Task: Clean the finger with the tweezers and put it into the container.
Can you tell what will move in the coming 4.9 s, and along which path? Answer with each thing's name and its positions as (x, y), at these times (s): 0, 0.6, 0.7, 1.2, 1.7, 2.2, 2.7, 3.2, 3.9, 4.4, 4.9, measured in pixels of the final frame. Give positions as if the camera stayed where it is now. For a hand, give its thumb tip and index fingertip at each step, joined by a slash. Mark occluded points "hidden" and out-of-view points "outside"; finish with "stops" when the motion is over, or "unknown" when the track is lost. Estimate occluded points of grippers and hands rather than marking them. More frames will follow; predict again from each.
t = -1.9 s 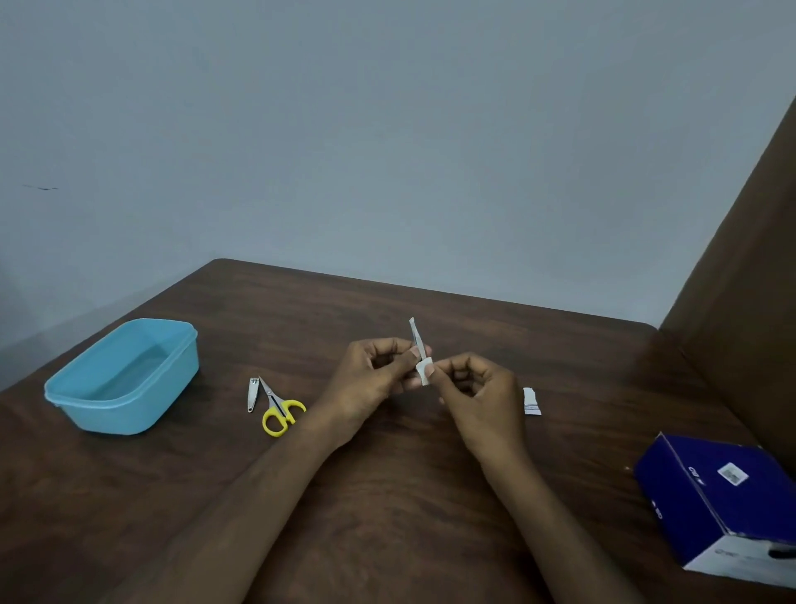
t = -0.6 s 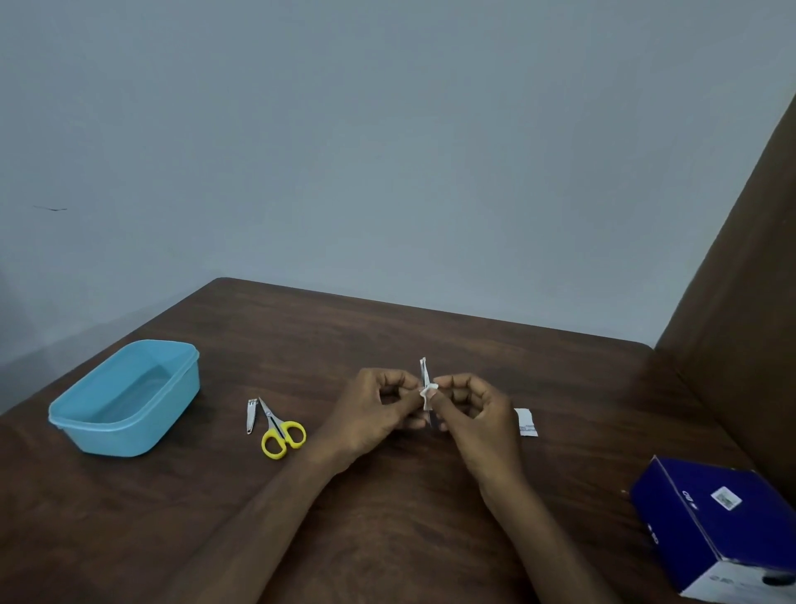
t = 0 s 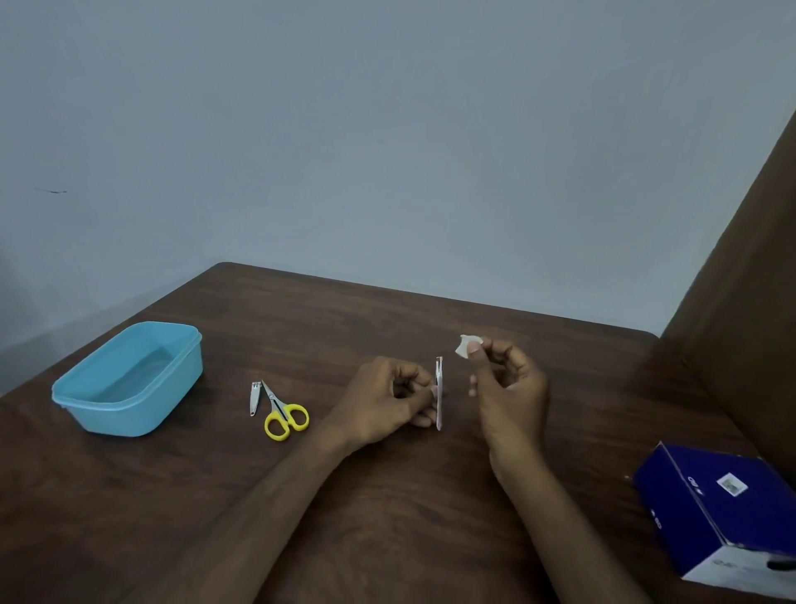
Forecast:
metal tweezers: (439, 394) (425, 366) (425, 365) (419, 355) (445, 396) (443, 388) (458, 378) (454, 365) (454, 355) (453, 363) (463, 386)
small white alcohol wipe: (468, 345) (426, 381) (427, 387) (431, 385) (451, 354) (457, 357) (473, 351) (468, 347) (450, 366) (449, 362) (475, 355)
left hand: (432, 390)/(436, 399) (425, 374)/(425, 377) (422, 369)/(424, 374) (410, 358)/(419, 360) (429, 390)/(437, 396) (435, 378)/(445, 388) (443, 382)/(444, 398) (436, 384)/(439, 387) (436, 380)/(438, 389) (445, 391)/(441, 400) (454, 416)/(443, 417)
right hand: (474, 345)/(474, 347) (436, 391)/(434, 389) (436, 397)/(435, 394) (432, 389)/(439, 390) (452, 360)/(457, 372) (459, 362)/(458, 359) (465, 351)/(465, 363) (466, 354)/(462, 362) (453, 367)/(455, 371) (458, 363)/(454, 367) (485, 352)/(484, 357)

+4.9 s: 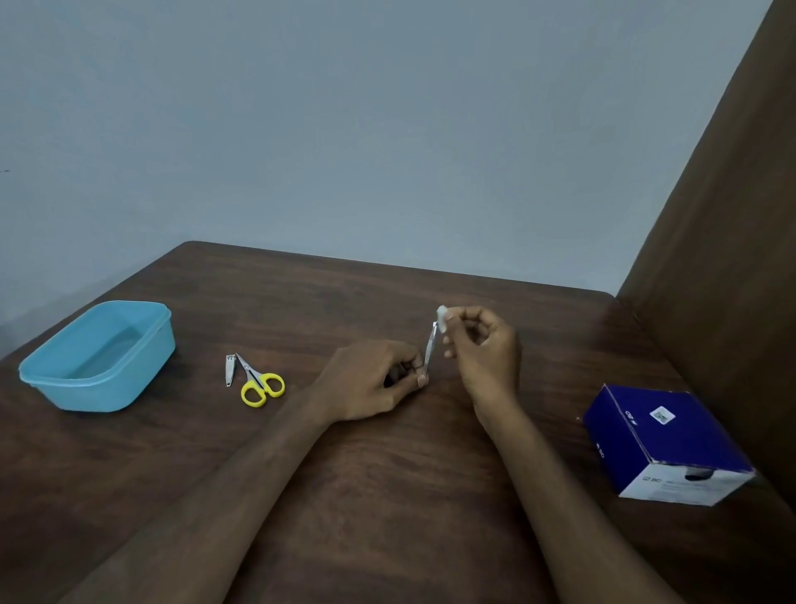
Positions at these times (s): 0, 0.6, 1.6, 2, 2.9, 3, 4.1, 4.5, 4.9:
metal tweezers: (430, 347) (422, 319) (428, 328) (416, 322) (410, 327) (416, 323) (424, 324) (428, 329) (418, 324)
small white alcohol wipe: (442, 318) (419, 332) (437, 312) (413, 330) (407, 336) (411, 332) (440, 312) (441, 315) (463, 314)
left hand: (423, 375)/(413, 376) (414, 340)/(410, 360) (417, 348)/(412, 365) (404, 329)/(397, 357) (403, 359)/(389, 364) (412, 353)/(394, 363) (402, 338)/(390, 346) (404, 334)/(392, 339) (402, 331)/(388, 338)
right hand: (450, 315)/(449, 320) (419, 338)/(425, 324) (440, 316)/(444, 313) (414, 336)/(416, 330) (409, 334)/(412, 333) (412, 333)/(415, 332) (443, 309)/(451, 310) (444, 317)/(448, 317) (468, 313)/(469, 319)

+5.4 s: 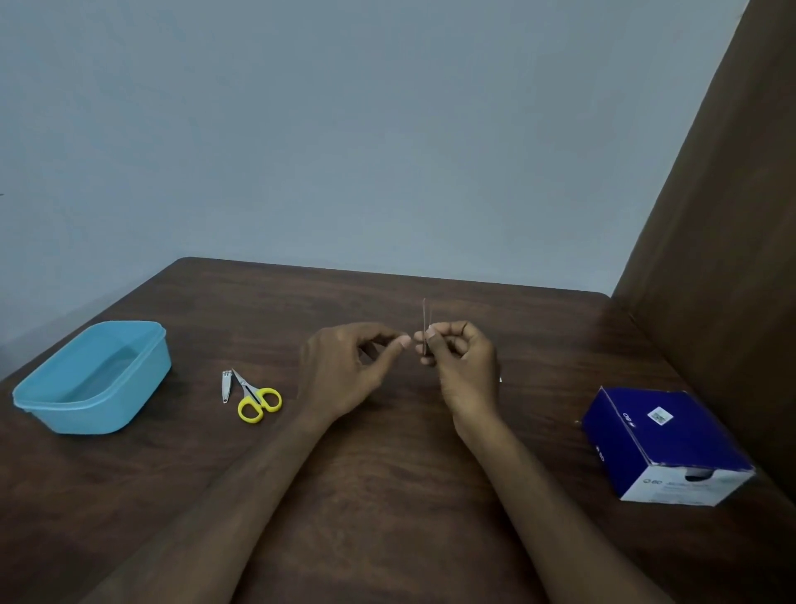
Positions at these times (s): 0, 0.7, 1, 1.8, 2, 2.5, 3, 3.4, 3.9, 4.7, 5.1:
metal tweezers: (425, 329) (402, 346) (400, 335) (404, 337) (404, 338) (409, 345) (411, 363) (411, 362) (412, 354) (402, 331) (416, 334)
small white alcohol wipe: (430, 330) (430, 323) (411, 330) (423, 341) (420, 342) (424, 333) (411, 336) (411, 336) (436, 336) (425, 342) (417, 341)
left hand: (406, 338)/(400, 337) (392, 338)/(383, 338) (390, 328)/(384, 334) (386, 329)/(380, 333) (387, 327)/(381, 334) (395, 337)/(384, 340) (407, 350)/(403, 339) (407, 348)/(399, 331) (397, 342)/(398, 335) (377, 323)/(375, 318) (399, 341)/(390, 340)
right hand: (430, 333)/(431, 335) (435, 327)/(437, 327) (418, 332)/(416, 325) (439, 347)/(429, 328) (426, 347)/(422, 333) (429, 330)/(427, 333) (421, 336)/(415, 338) (418, 333)/(410, 341) (445, 339)/(439, 326) (425, 338)/(425, 341) (420, 345)/(417, 340)

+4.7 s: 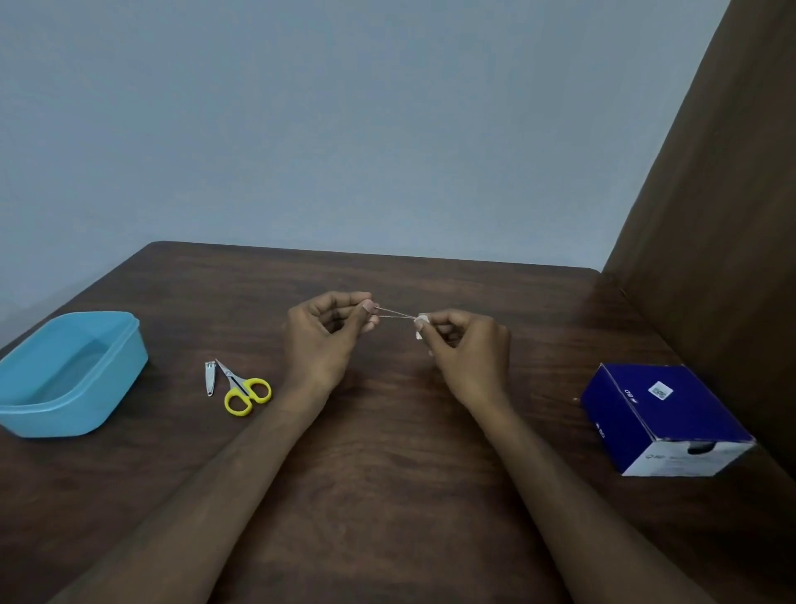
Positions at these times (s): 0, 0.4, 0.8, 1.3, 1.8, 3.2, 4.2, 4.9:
metal tweezers: (396, 314) (411, 317) (414, 308) (400, 315) (391, 331) (413, 316) stops
small white alcohol wipe: (420, 324) (412, 323) (409, 318) (405, 325) (402, 341) (404, 325) (425, 310) (433, 303)
left hand: (369, 306)/(367, 301) (393, 324)/(384, 323) (393, 327)/(400, 311) (383, 305)/(385, 293) (378, 308)/(377, 306) (398, 342)/(382, 283) (397, 338)/(396, 327) (392, 332)/(395, 323)
right hand: (420, 320)/(421, 324) (415, 328)/(411, 323) (409, 317)/(404, 318) (412, 321)/(400, 321) (393, 341)/(390, 328) (405, 334)/(398, 317) (423, 313)/(429, 310) (435, 306)/(440, 301)

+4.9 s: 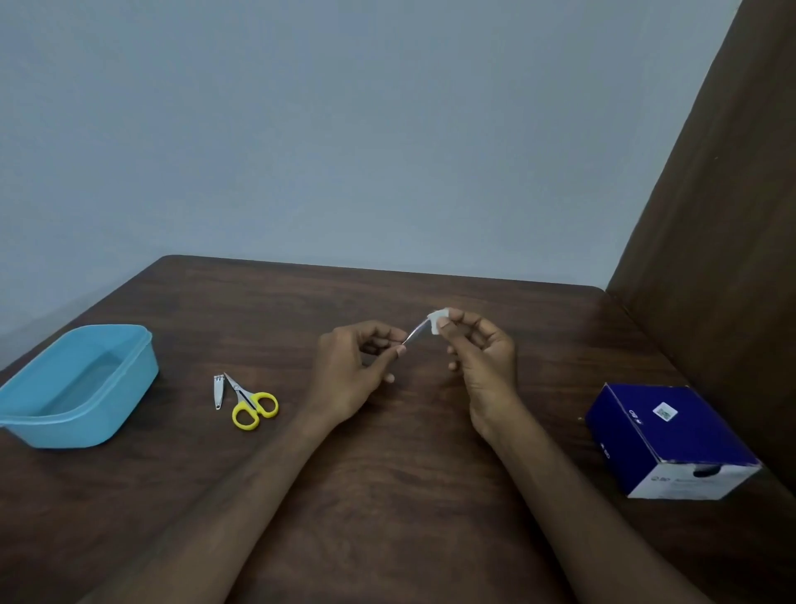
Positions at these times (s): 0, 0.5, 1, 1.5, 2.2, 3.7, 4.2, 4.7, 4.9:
metal tweezers: (417, 330) (424, 326) (427, 330) (431, 327) (397, 332) (365, 332) (368, 353) (282, 356) (168, 319)
small white alcohol wipe: (438, 320) (425, 327) (439, 324) (425, 332) (423, 334) (392, 341) (375, 357) (380, 362) (261, 388)
left hand: (397, 348)/(400, 339) (405, 351)/(409, 341) (407, 352)/(408, 342) (403, 334)/(393, 336) (372, 312)/(381, 326) (343, 314)/(354, 328) (356, 338)/(364, 352) (252, 346)/(253, 349) (129, 338)/(129, 331)
right hand: (440, 323)/(445, 318) (430, 328)/(425, 331) (443, 327)/(441, 327) (424, 331)/(417, 340) (430, 335)/(430, 331) (397, 362)/(411, 330) (384, 364)/(384, 359) (387, 361)/(388, 367) (271, 391)/(266, 393)

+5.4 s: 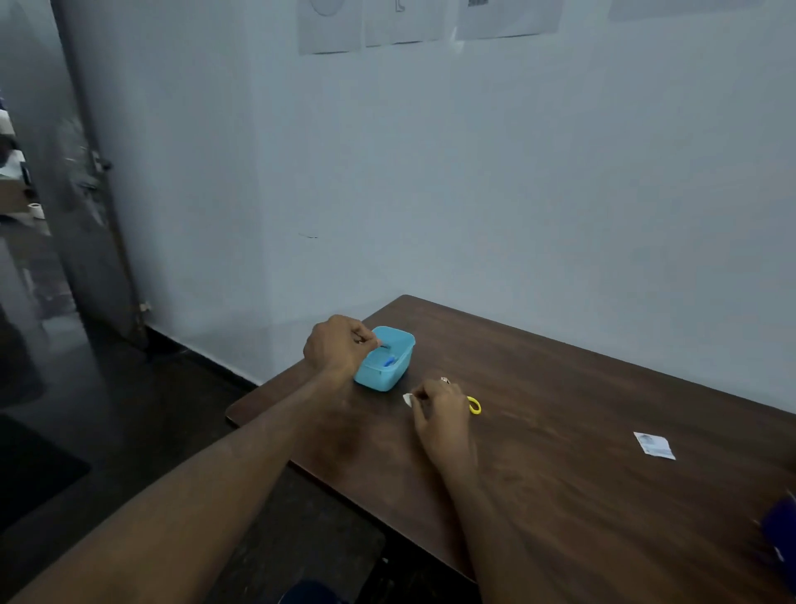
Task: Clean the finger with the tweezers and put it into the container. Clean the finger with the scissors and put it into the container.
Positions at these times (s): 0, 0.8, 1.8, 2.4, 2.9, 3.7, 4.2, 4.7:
metal tweezers: (384, 345) hidden (382, 361) stops
small white alcohol wipe: (408, 399) (436, 383) (491, 384) (548, 384) (566, 393) (573, 389) stops
yellow-handled scissors: (473, 405) (473, 405) (473, 405) (506, 412) (538, 413) (557, 396) stops
left hand: (379, 339)/(371, 340) (409, 343)/(374, 319) (450, 392)/(450, 379) (496, 400)/(498, 399) (539, 416)/(530, 406) (560, 407)/(552, 401) (547, 393)/(550, 397) (551, 400)/(550, 398)
right hand: (415, 397)/(419, 404) (440, 384)/(441, 383) (494, 384)/(496, 384) (553, 384)/(553, 386) (572, 394)/(572, 396) (575, 389)/(580, 393) (571, 388)/(575, 391) (576, 385)/(579, 387)

